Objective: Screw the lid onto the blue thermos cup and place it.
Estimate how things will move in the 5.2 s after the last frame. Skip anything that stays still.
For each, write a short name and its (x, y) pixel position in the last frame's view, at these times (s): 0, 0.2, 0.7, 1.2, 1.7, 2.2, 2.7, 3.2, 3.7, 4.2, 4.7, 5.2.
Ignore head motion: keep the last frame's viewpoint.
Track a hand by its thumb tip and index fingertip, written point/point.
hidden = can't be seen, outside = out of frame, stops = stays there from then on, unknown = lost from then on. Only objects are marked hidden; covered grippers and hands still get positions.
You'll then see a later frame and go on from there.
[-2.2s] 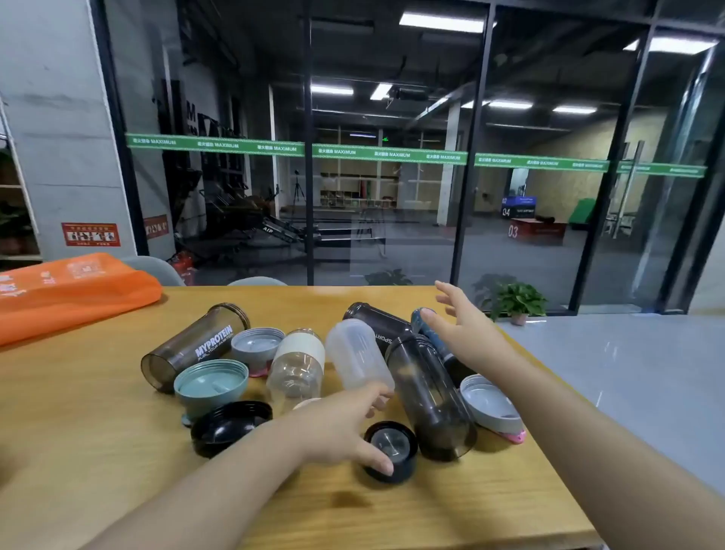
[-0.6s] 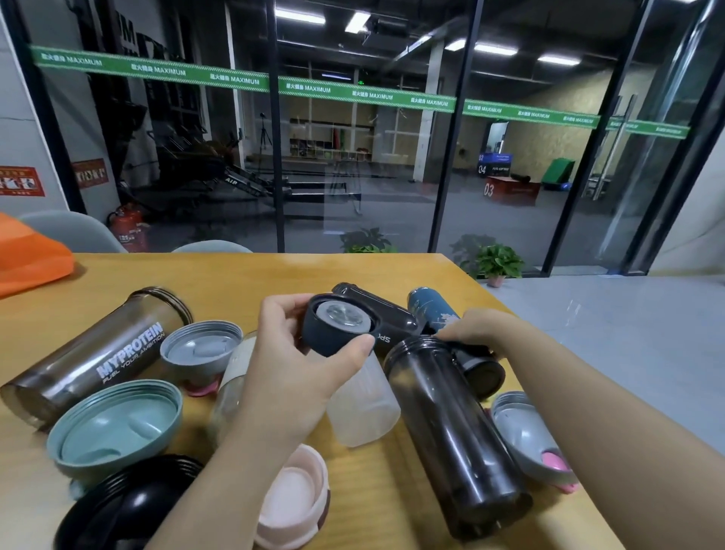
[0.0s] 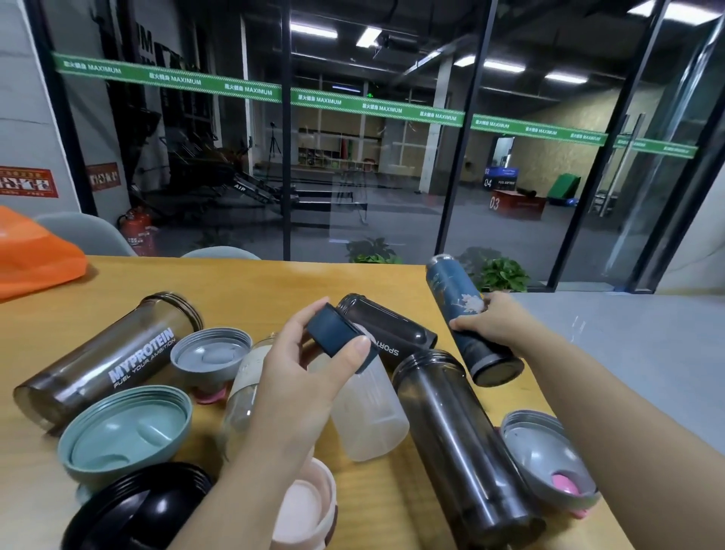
blue thermos cup body: (470, 318) (462, 285) (424, 285) (424, 316) (426, 322) (429, 325) (429, 325) (439, 317) (438, 321) (441, 317) (440, 319) (436, 321)
blue thermos lid: (341, 338) (337, 334) (319, 324) (324, 320) (325, 329) (339, 330) (336, 343) (345, 327) (354, 333) (349, 328) (347, 332) (345, 334)
left hand: (368, 349)/(337, 299) (365, 347)/(324, 299) (340, 313)/(324, 308) (346, 324)/(318, 286) (344, 307)/(315, 301) (362, 355)/(331, 291) (344, 327)/(312, 287) (347, 333)/(334, 295) (369, 338)/(339, 301) (348, 342)/(340, 296) (337, 324)/(323, 286) (353, 354)/(335, 297)
right hand: (446, 324)/(475, 312) (446, 308)/(474, 259) (445, 336)/(452, 261) (444, 352)/(446, 284) (448, 353)/(440, 289) (445, 358)/(438, 292) (448, 352)/(439, 292) (457, 343)/(451, 286) stops

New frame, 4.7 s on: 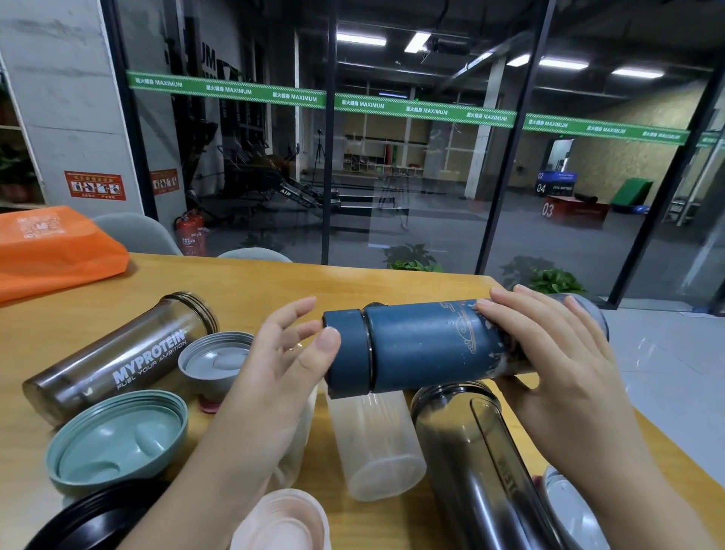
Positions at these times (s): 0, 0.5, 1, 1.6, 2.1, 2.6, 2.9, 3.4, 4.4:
left hand: (329, 343)/(325, 296) (347, 382)/(341, 308) (352, 423)/(349, 305) (341, 367)/(341, 319) (350, 410)/(342, 315) (356, 371)/(345, 330) (372, 394)/(345, 310) (386, 404)/(335, 284) (374, 401)/(352, 299)
right hand: (491, 372)/(480, 302) (487, 375)/(475, 303) (488, 375)/(473, 306) (483, 381)/(466, 308) (485, 383)/(464, 310) (484, 380)/(466, 308) (487, 380)/(471, 306) (480, 381)/(468, 307) (489, 377)/(471, 304)

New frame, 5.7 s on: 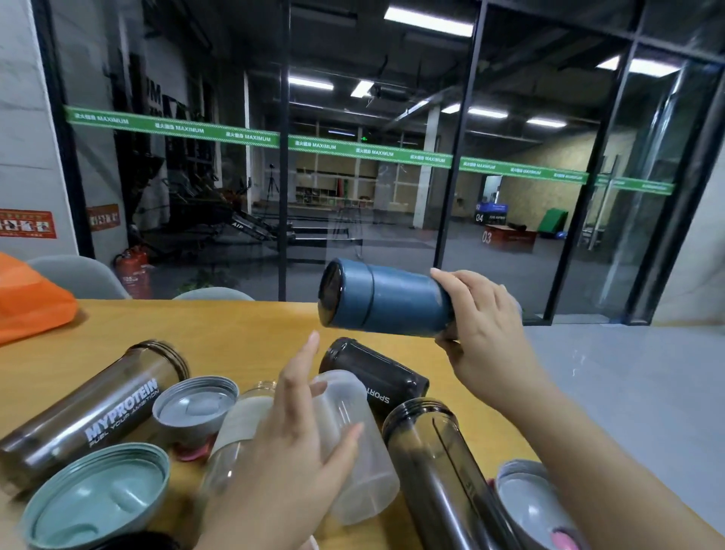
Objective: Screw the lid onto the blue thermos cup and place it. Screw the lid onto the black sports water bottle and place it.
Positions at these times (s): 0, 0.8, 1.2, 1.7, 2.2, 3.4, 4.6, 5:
blue thermos cup body: (428, 304) (396, 311) (395, 320) (402, 321) (402, 319) (412, 313) stops
blue thermos lid: (344, 294) (395, 251) (407, 263) (418, 266) stops
black sports bottle body: (377, 375) (377, 375) (377, 375) (377, 375) (377, 375) (374, 372) (377, 352) (377, 384)
black sports bottle lid: (136, 542) (136, 542) (136, 542) (136, 542) (136, 542) (136, 542) outside outside
left hand: (368, 419)/(302, 340) (336, 402)/(312, 348) (339, 406)/(329, 368) (338, 407)/(332, 374) (338, 406)/(332, 376) (340, 403)/(344, 381) outside/(210, 444) outside/(198, 451)
right hand: (442, 342)/(437, 273) (390, 334)/(418, 296) (385, 343)/(416, 314) (387, 346)/(419, 317) (386, 344)/(422, 332) (390, 395)/(410, 361) (386, 401)/(409, 318) (385, 428)/(417, 337)

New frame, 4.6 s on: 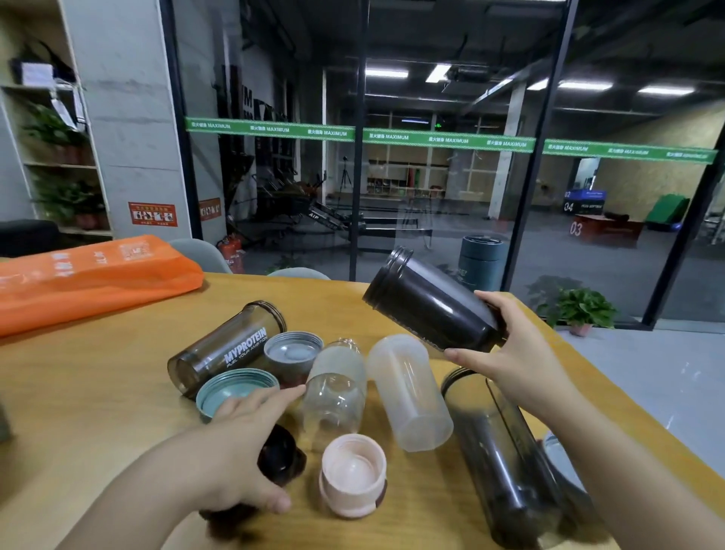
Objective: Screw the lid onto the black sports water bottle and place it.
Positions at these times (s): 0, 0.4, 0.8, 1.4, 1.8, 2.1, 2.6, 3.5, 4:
black sports bottle body: (436, 304) (432, 327) (433, 325) (425, 323) (431, 305) (444, 291) (439, 296) (407, 294) (416, 302)
black sports bottle lid: (256, 471) (255, 470) (255, 467) (261, 461) (319, 352) (333, 313) (321, 310) (336, 309) (343, 315)
left hand: (299, 499)/(310, 369) (301, 483)/(301, 375) (300, 466)/(311, 373) (298, 461)/(314, 363) (311, 330)/(320, 286) (323, 290)/(320, 279) (297, 306)/(324, 301) (340, 353)/(318, 313) (356, 360)/(338, 303)
right hand: (444, 355)/(468, 291) (441, 373)/(472, 304) (446, 371)/(478, 305) (441, 370)/(471, 305) (444, 354)/(473, 294) (454, 343)/(481, 288) (472, 371)/(488, 308) (451, 408)/(459, 313) (452, 405)/(458, 318)

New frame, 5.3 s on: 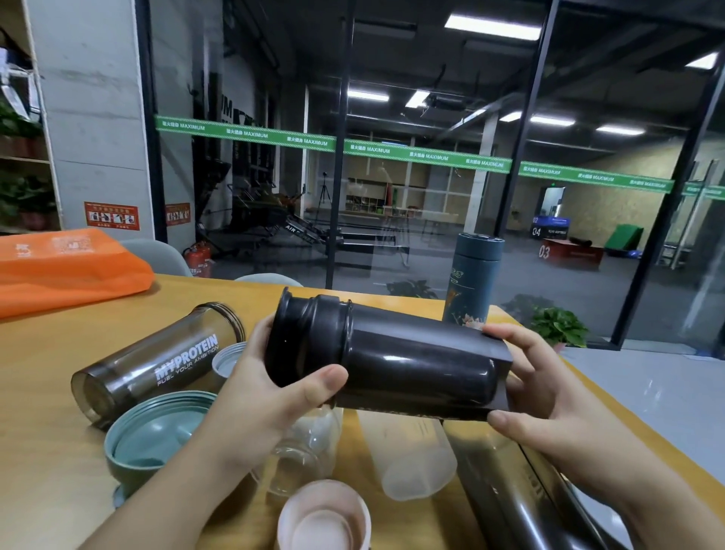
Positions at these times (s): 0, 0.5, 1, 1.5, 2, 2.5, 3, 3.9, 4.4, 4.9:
black sports bottle body: (421, 365) (421, 361) (417, 356) (417, 362) (427, 376) (410, 352) (418, 367) (406, 350) (414, 362) (428, 375)
black sports bottle lid: (306, 342) (302, 341) (294, 339) (294, 340) (302, 346) (286, 344) (298, 341) (286, 343) (295, 343) (302, 346)
left hand: (346, 398)/(318, 315) (334, 402)/(323, 320) (328, 381)/(318, 324) (324, 380)/(319, 328) (332, 399)/(328, 334) (318, 356)/(324, 321) (327, 387)/(323, 326) (316, 359)/(320, 321) (322, 364)/(323, 320) (336, 405)/(329, 324)
right hand: (488, 436)/(479, 337) (520, 396)/(469, 327) (510, 426)/(471, 318) (522, 405)/(472, 348) (485, 400)/(498, 443) (489, 434)/(477, 305) (501, 405)/(474, 370) (489, 447)/(476, 310) (502, 400)/(472, 340) (514, 368)/(514, 416)

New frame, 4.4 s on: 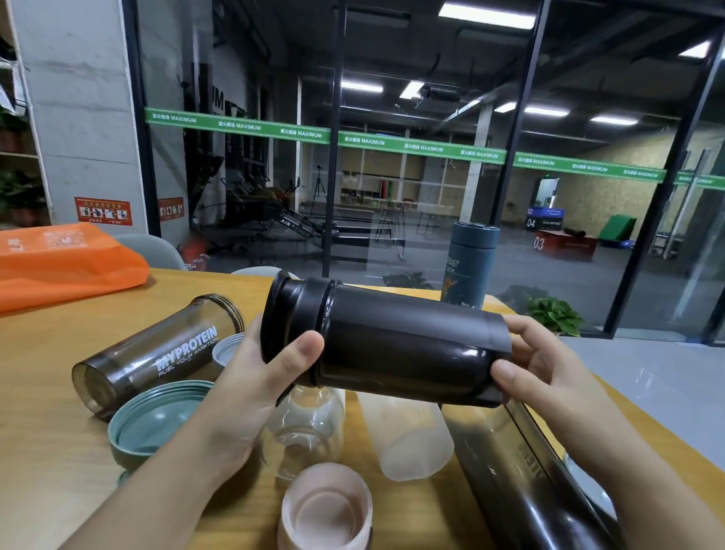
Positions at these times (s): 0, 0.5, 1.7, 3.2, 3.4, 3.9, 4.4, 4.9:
black sports bottle body: (412, 346) (425, 359) (414, 351) (409, 347) (413, 351) (408, 344) (390, 331) (366, 299)
black sports bottle lid: (294, 329) (302, 332) (296, 331) (295, 326) (297, 327) (294, 325) (288, 321) (294, 296)
left hand: (322, 347)/(322, 307) (337, 386)/(328, 312) (320, 346)/(320, 306) (322, 354)/(318, 306) (327, 363)/(322, 305) (327, 371)/(308, 304) (325, 361)/(294, 298) (311, 354)/(246, 267)
right hand: (498, 380)/(468, 325) (509, 350)/(510, 397) (499, 395)/(476, 327) (466, 435)/(469, 298) (477, 427)/(471, 300) (457, 409)/(462, 297) (374, 396)/(373, 264) (328, 349)/(336, 248)

